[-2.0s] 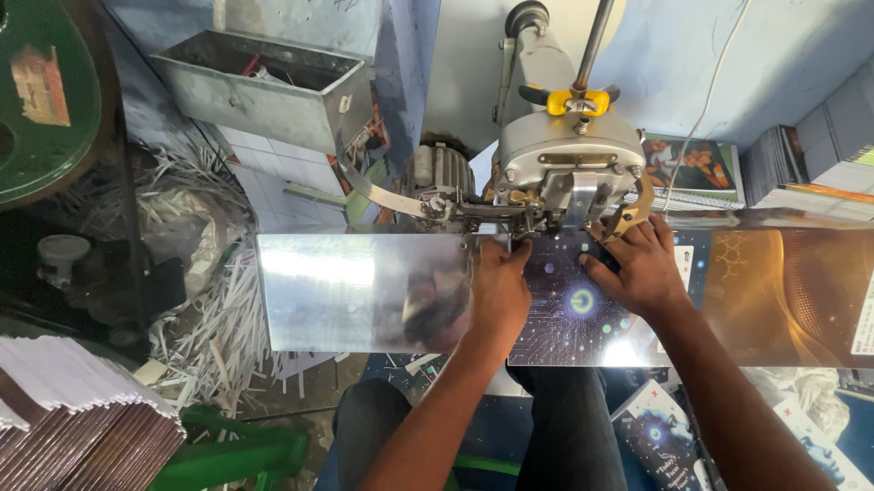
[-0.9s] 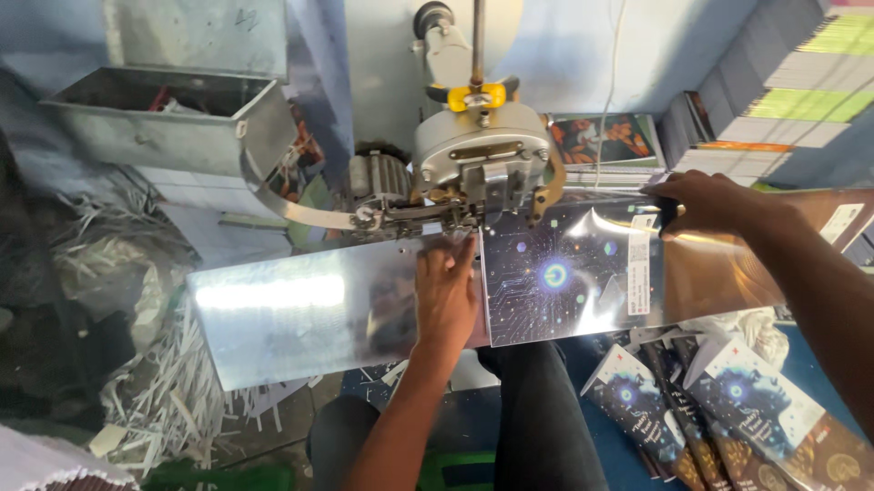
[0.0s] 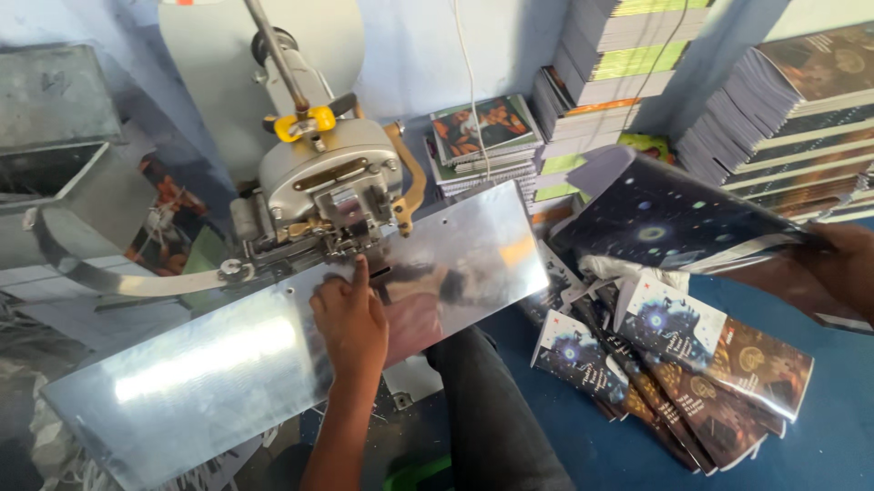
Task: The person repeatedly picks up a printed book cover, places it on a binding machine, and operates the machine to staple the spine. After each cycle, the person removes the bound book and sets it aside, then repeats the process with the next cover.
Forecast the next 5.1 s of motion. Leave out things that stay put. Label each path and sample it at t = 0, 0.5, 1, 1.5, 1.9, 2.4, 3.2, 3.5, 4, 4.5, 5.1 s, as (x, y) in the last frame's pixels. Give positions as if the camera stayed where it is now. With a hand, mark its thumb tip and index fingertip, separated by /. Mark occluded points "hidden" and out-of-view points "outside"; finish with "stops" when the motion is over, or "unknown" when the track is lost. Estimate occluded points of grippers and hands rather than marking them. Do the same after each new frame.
blue and brown notebook: (744, 243) (806, 199) (673, 362) (673, 362) (673, 362) (673, 362) (673, 362) (673, 362) hidden hidden hidden
left hand: (371, 296)/(364, 259) (369, 292)/(363, 258) (372, 293)/(365, 257) (373, 295)/(367, 258) (375, 297)/(365, 261) (355, 313)/(344, 304) (202, 381)/(181, 367) (127, 422)/(99, 410) outside outside outside
right hand: (778, 257)/(780, 238) (799, 309)/(795, 275) (709, 325)/(713, 292) (678, 262)/(698, 231) (584, 211)/(591, 171) (457, 282)/(441, 249) (269, 346)/(229, 326) (209, 349)/(179, 310) (199, 347)/(180, 300) stops

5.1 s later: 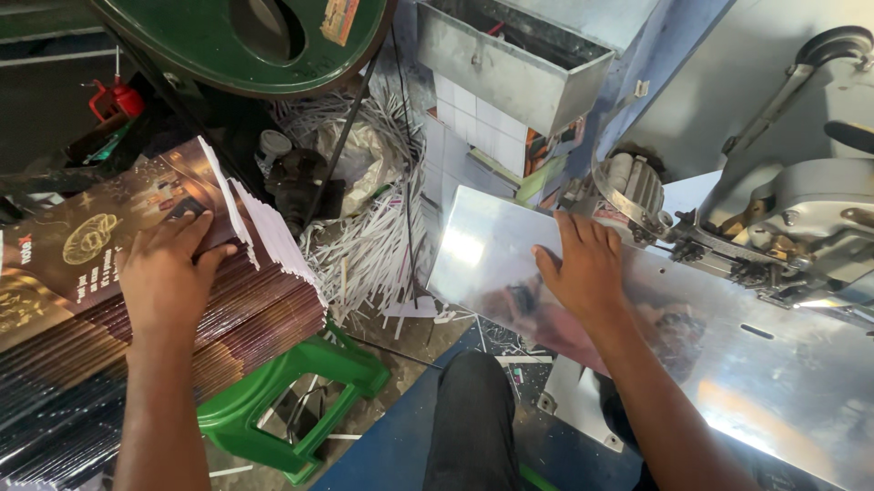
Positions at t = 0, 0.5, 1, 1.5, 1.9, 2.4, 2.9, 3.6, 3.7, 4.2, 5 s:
blue and brown notebook: (61, 259) (73, 274) (152, 269) (206, 256) (239, 258) (234, 253) (250, 257) (342, 257) (342, 257) (348, 259) (348, 252)
left hand: (232, 247)/(204, 221) (262, 248)/(248, 223) (365, 265)/(367, 232) (424, 249)/(406, 232) (329, 179)/(296, 169) (329, 176)/(297, 170) (356, 184)/(328, 176) (233, 204)/(193, 168) (231, 204)/(190, 169) (200, 185)/(151, 156) (125, 249)/(134, 266)
right hand: (536, 251)/(559, 212) (531, 239)/(552, 205) (419, 216)/(388, 237) (436, 222)/(422, 222) (447, 224)/(434, 221) (453, 230)/(463, 196) (464, 277)/(451, 277) (542, 303)/(527, 302) (542, 303)/(527, 302) (544, 306)/(528, 306) (579, 350)/(563, 293)

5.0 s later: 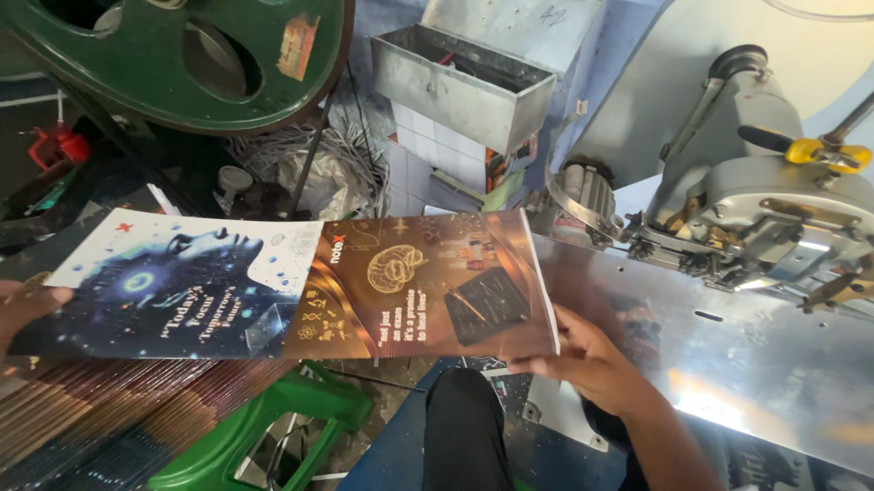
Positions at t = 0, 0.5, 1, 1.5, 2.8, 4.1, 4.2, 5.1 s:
blue and brown notebook: (306, 289) (307, 279) (310, 232) (350, 222) (458, 278) (526, 306) (526, 306) (566, 318)
left hand: (77, 301)/(87, 318) (54, 293)/(63, 292) (51, 176)/(48, 151) (145, 97)/(134, 62) (335, 198)/(341, 178) (387, 221)/(393, 200) (387, 221)/(392, 199) (419, 232)/(418, 210)
right hand: (541, 365)/(523, 311) (545, 339)/(532, 324) (557, 321)/(556, 313) (560, 282)/(554, 280) (651, 289)/(663, 319) (736, 326)/(749, 299) (735, 327)/(750, 299) (788, 341)/(803, 313)

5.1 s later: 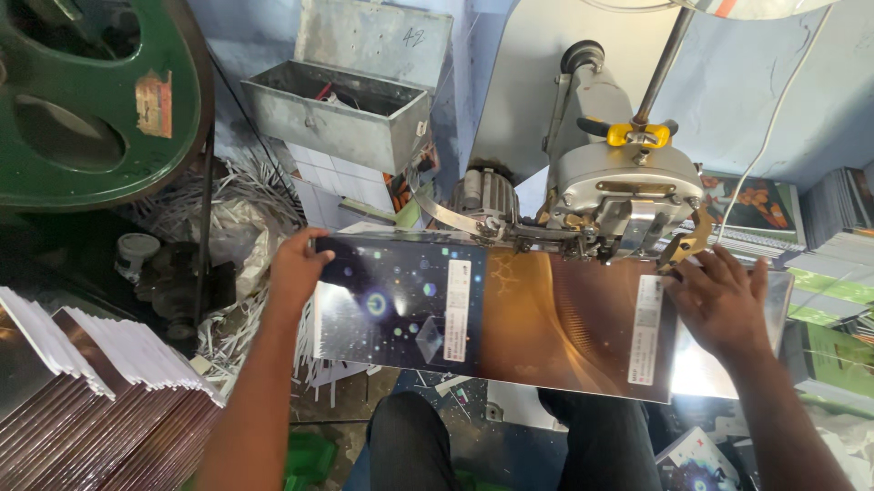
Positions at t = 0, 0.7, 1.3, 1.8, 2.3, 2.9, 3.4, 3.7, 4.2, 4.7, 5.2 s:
blue and brown notebook: (483, 311) (512, 315) (551, 318) (565, 324) (611, 329) (629, 327) (658, 331) (677, 330) (699, 333) (749, 339) (775, 345)
left hand: (330, 257)/(325, 236) (358, 260)/(348, 231) (394, 263)/(385, 235) (406, 268)/(392, 236) (441, 274)/(436, 254) (457, 278)/(457, 257) (487, 291)/(490, 263) (502, 295)/(507, 265) (518, 297)/(524, 268) (557, 301)/(564, 274) (568, 311)/(577, 284)
right hand: (669, 288)/(678, 260) (701, 288)/(703, 260) (746, 289)/(749, 267) (762, 296)/(760, 275) (645, 288)/(651, 269) (656, 289)/(660, 264) (627, 295)/(637, 261) (644, 296)/(654, 264) (665, 301)/(679, 269) (620, 303)/(626, 268) (636, 304)/(643, 268)

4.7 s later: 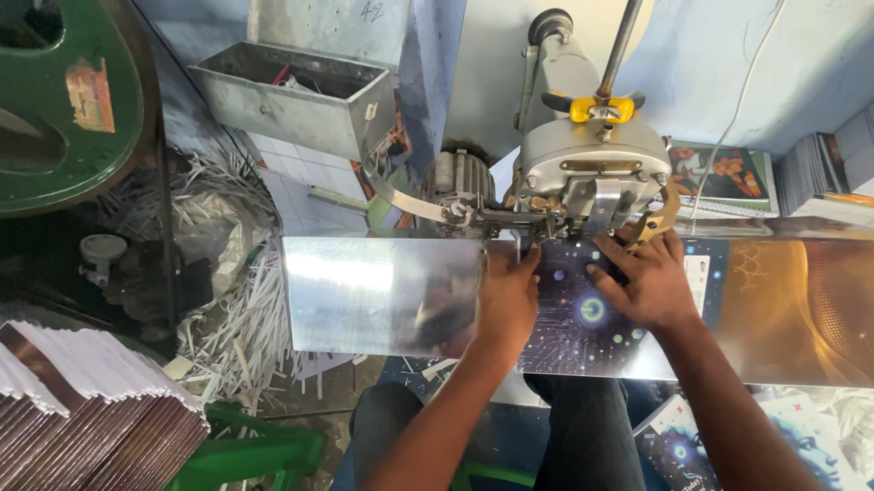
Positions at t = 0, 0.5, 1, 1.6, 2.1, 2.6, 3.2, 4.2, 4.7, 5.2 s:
blue and brown notebook: (721, 306) (750, 309) (750, 309) (797, 323) outside outside outside outside stops
left hand: (532, 277)/(538, 250) (544, 287)/(551, 258) (549, 288)/(552, 258) (555, 295)/(556, 259) (549, 302)/(550, 266) (546, 301)/(548, 264) (548, 299)/(550, 262) (540, 298)/(537, 261) (460, 293)/(459, 292) (365, 299)/(358, 283)
right hand: (595, 276)/(600, 239) (611, 276)/(618, 238) (680, 294)/(675, 235) (807, 305)/(785, 254) outside outside outside (731, 320)/(748, 281) (531, 318)/(523, 280) (413, 282)/(404, 240)

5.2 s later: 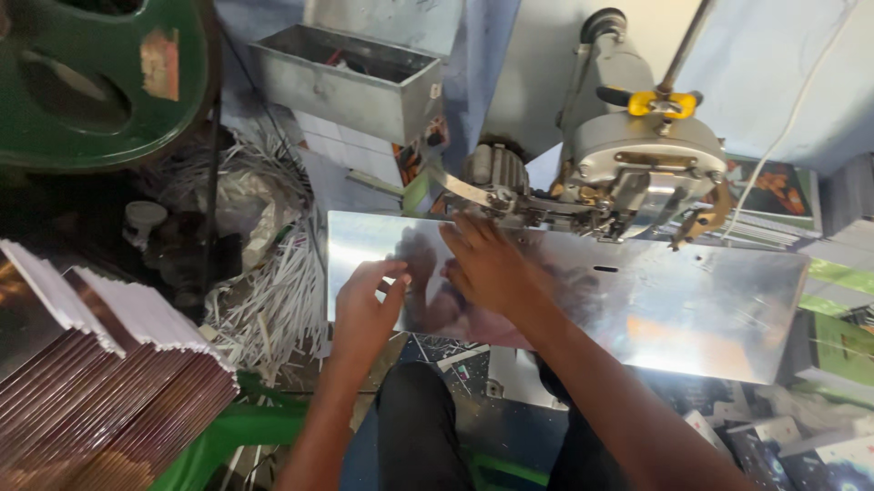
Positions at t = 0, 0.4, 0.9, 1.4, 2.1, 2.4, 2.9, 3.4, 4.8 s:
blue and black notebook: (27, 311) (27, 311) (27, 311) outside outside outside outside (2, 351) (198, 292)
left hand: (405, 279)/(399, 264) (300, 283)/(286, 261) (102, 327)/(13, 303) (64, 337)/(24, 324) (126, 336)/(112, 315) (211, 327)/(188, 300) (185, 282)/(165, 265) (170, 247)/(141, 239) (133, 251)/(95, 243)
right hand: (449, 270)/(445, 228) (423, 254)/(430, 204) (429, 250)/(436, 206) (426, 250)/(433, 208) (337, 269)/(346, 236) (246, 265)/(232, 289) (281, 254)/(272, 245) (310, 250)/(298, 241) (455, 272)/(446, 274)

